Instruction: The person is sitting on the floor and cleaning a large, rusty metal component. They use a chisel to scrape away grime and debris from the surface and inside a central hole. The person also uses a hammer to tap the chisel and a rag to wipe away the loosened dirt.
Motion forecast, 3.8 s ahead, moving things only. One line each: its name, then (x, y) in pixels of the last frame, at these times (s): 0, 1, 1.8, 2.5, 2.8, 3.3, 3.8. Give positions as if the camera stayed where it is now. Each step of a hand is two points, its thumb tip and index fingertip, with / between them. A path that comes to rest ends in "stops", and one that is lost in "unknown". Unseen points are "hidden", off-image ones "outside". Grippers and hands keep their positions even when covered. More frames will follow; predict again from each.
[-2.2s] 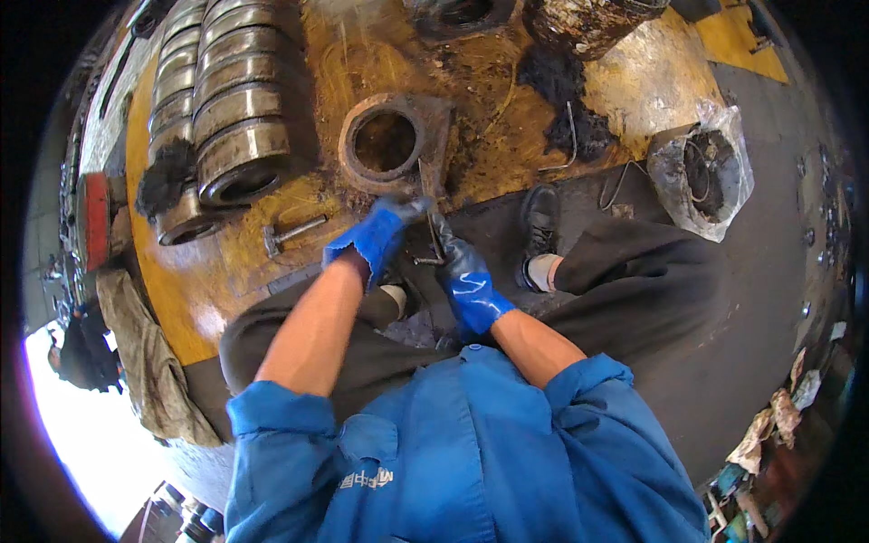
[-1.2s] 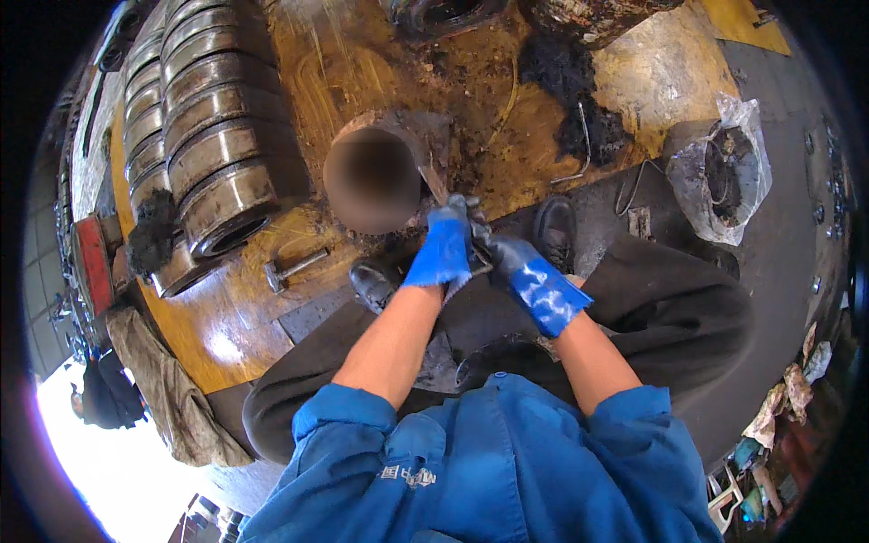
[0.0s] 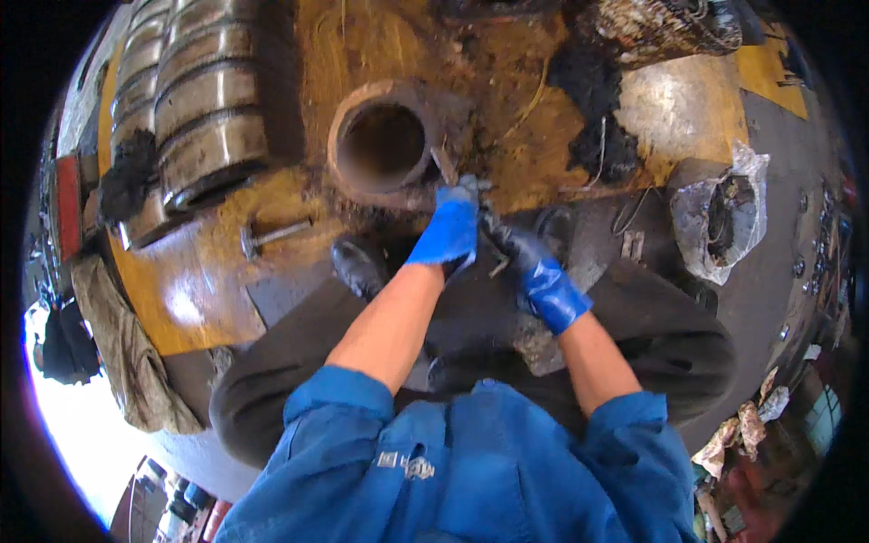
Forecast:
flat steel scraper with side handle: (472, 208) (500, 116) (472, 101) (459, 91) (458, 92) (479, 78) (435, 88)
left hand: (469, 175)/(486, 183) (508, 111)/(508, 114) (461, 117)/(452, 114) (473, 79)/(481, 70) (488, 95)/(484, 94) (475, 99)/(469, 102) (465, 95)/(470, 89)
right hand: (493, 236)/(482, 224) (538, 124)/(528, 126) (523, 122)/(498, 103) (506, 107)/(488, 94) (495, 100)/(477, 92) (518, 88)/(501, 77) (468, 102)/(459, 97)

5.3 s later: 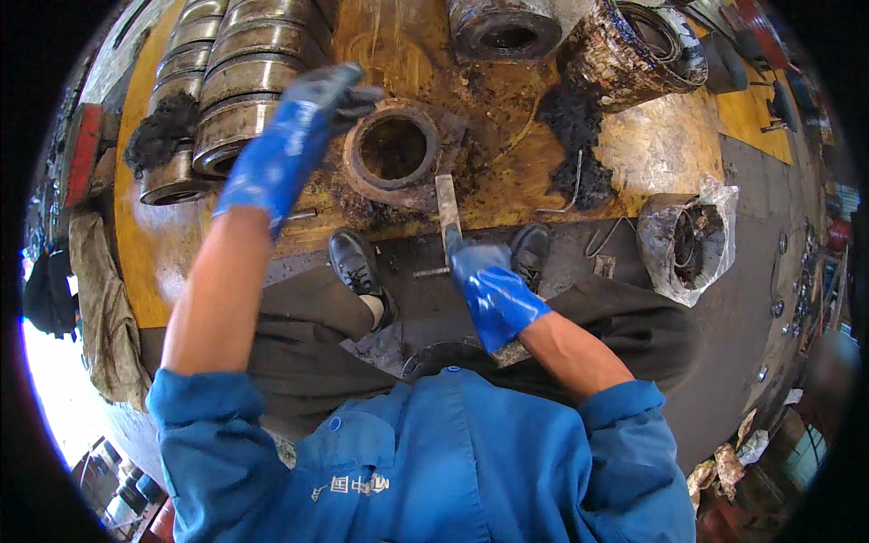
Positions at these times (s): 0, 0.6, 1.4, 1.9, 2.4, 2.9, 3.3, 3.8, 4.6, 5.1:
flat steel scraper with side handle: (449, 227) (453, 182) (464, 163) (441, 233) (493, 178) (488, 189) (478, 190) (489, 191) (455, 219) (414, 236)
left hand: (356, 66)/(369, 73) (188, 135)/(229, 121) (168, 176)/(216, 160) (170, 64)/(239, 37) (167, 150)/(224, 117) (175, 163)/(224, 134) (176, 179)/(219, 150) (173, 193)/(211, 163) (157, 180)/(188, 154) (149, 126)/(179, 102)
right hand: (456, 234)/(466, 229) (456, 198)/(473, 203) (468, 166)/(480, 164) (453, 245)/(463, 238) (517, 171)/(525, 181) (507, 184)/(509, 192) (503, 193)/(508, 203) (507, 187)/(510, 199) (456, 233)/(453, 235) (420, 278)/(420, 242)

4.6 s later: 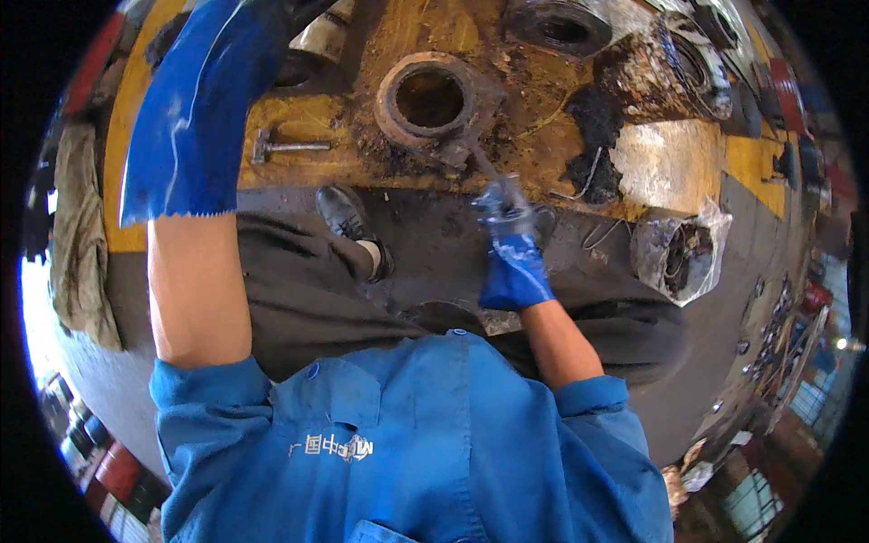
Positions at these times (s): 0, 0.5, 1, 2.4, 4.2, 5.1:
flat steel scraper with side handle: (493, 176) (440, 187) (420, 183) (432, 187) (440, 187) (462, 159)
left hand: (229, 28)/(268, 19) outside (379, 95)/(377, 100) (456, 186)/(445, 200) (460, 177)/(456, 193) (486, 154)/(481, 175)
right hand: (492, 190)/(486, 191) (436, 231)/(444, 195) (413, 226)/(428, 192) (414, 224)/(420, 209) (428, 224)/(428, 215) (444, 213)/(433, 211)

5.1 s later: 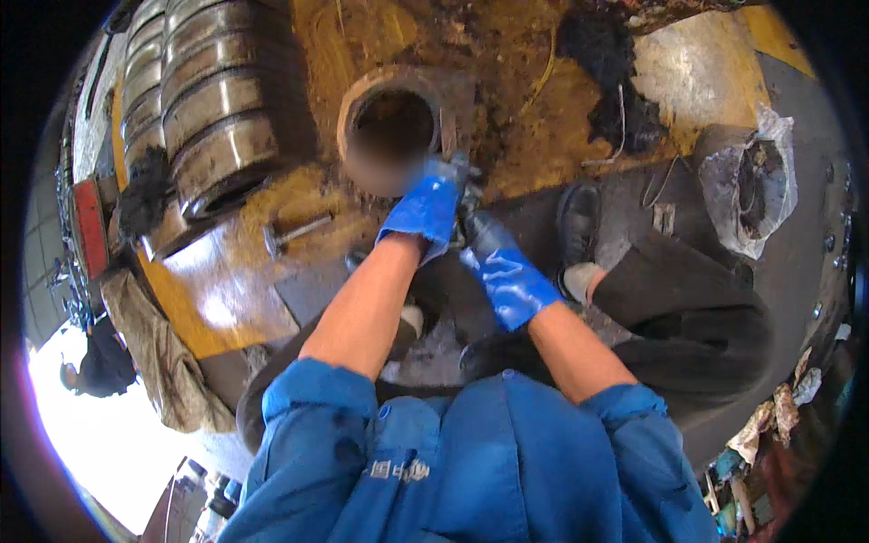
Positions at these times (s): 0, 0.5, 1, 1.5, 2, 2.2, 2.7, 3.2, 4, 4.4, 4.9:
flat steel scraper with side handle: (455, 176) (483, 168) (507, 145) (483, 103) (359, 54) (302, 38) (353, 59) (325, 30) (336, 61) (306, 56) (317, 82)
left hand: (471, 171)/(481, 191) (479, 139)/(494, 145) (493, 129)/(498, 129) (451, 112)/(453, 102) (202, 127)/(189, 118) (197, 138)/(187, 128) (195, 135)/(188, 126) (193, 136)/(183, 124) (194, 140)/(181, 126) (188, 145)/(174, 133) (189, 145)/(176, 132)
right hand: (465, 238)/(455, 237) (508, 206)/(499, 178) (544, 180)/(527, 155) (510, 112)/(501, 99) (346, 64)/(364, 45) (298, 51)/(329, 35) (342, 56)/(364, 41) (329, 46)/(357, 30) (321, 61)/(344, 42) (303, 60)/(321, 42) (307, 82)/(319, 61)

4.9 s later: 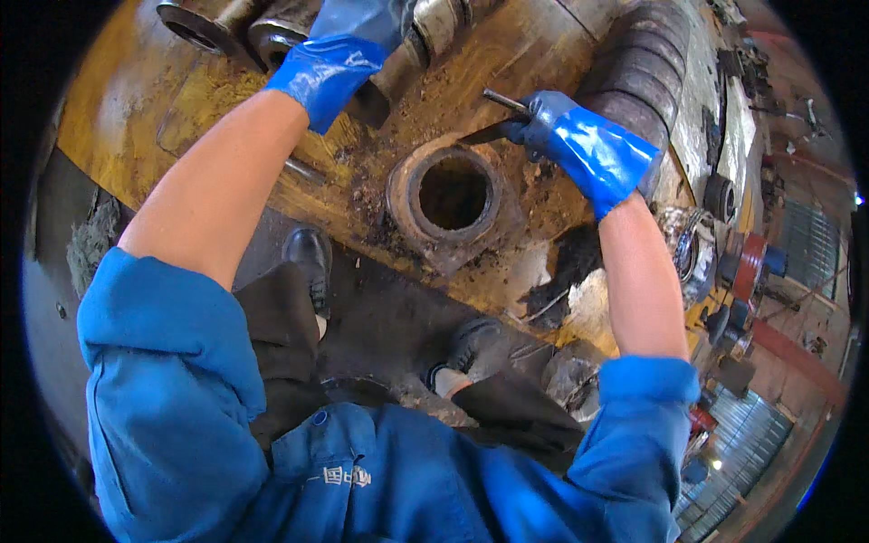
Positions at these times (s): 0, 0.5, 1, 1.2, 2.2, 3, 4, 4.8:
flat steel scraper with side handle: (504, 129) (513, 92) (489, 115) (492, 123) (476, 114) (512, 171) (517, 215) (502, 230)
right hand: (506, 124)/(521, 121) (509, 100)/(522, 102) (495, 117)/(509, 112) (488, 120)/(501, 115) (478, 123)/(492, 117) (529, 196)/(526, 198) (516, 238)/(509, 238) (491, 254)/(489, 251)

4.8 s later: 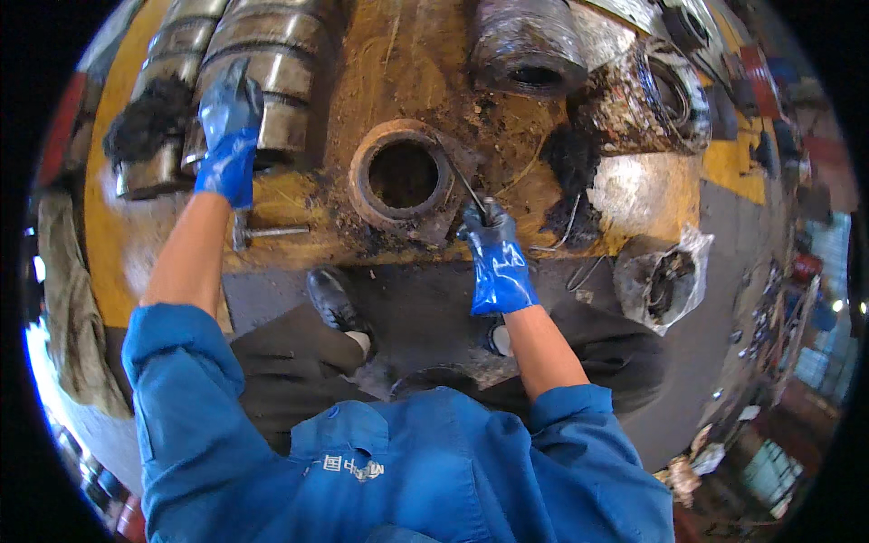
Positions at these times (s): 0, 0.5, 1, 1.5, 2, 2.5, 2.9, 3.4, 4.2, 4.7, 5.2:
flat steel scraper with side handle: (466, 183) (439, 185) (443, 179) (447, 186) (445, 201) (454, 221) (467, 233) (487, 238) (435, 231) (422, 247) (418, 253)
left hand: (251, 77)/(247, 56) (464, 165)/(467, 180) (453, 167)/(458, 178) (443, 191)/(441, 190) (432, 202)/(433, 202) (445, 229)/(446, 229) (462, 239)/(462, 233) (486, 221)/(505, 233) (430, 219)/(447, 224) (422, 233)/(436, 232) (421, 243)/(440, 244)
right hand: (468, 208)/(467, 207) (427, 227)/(441, 196) (453, 191)/(446, 185) (459, 196)/(449, 194) (447, 224)/(444, 209) (446, 261)/(457, 233) (473, 263)/(472, 247) (509, 248)/(509, 256) (458, 244)/(453, 252) (444, 262)/(432, 261) (463, 282)/(456, 261)

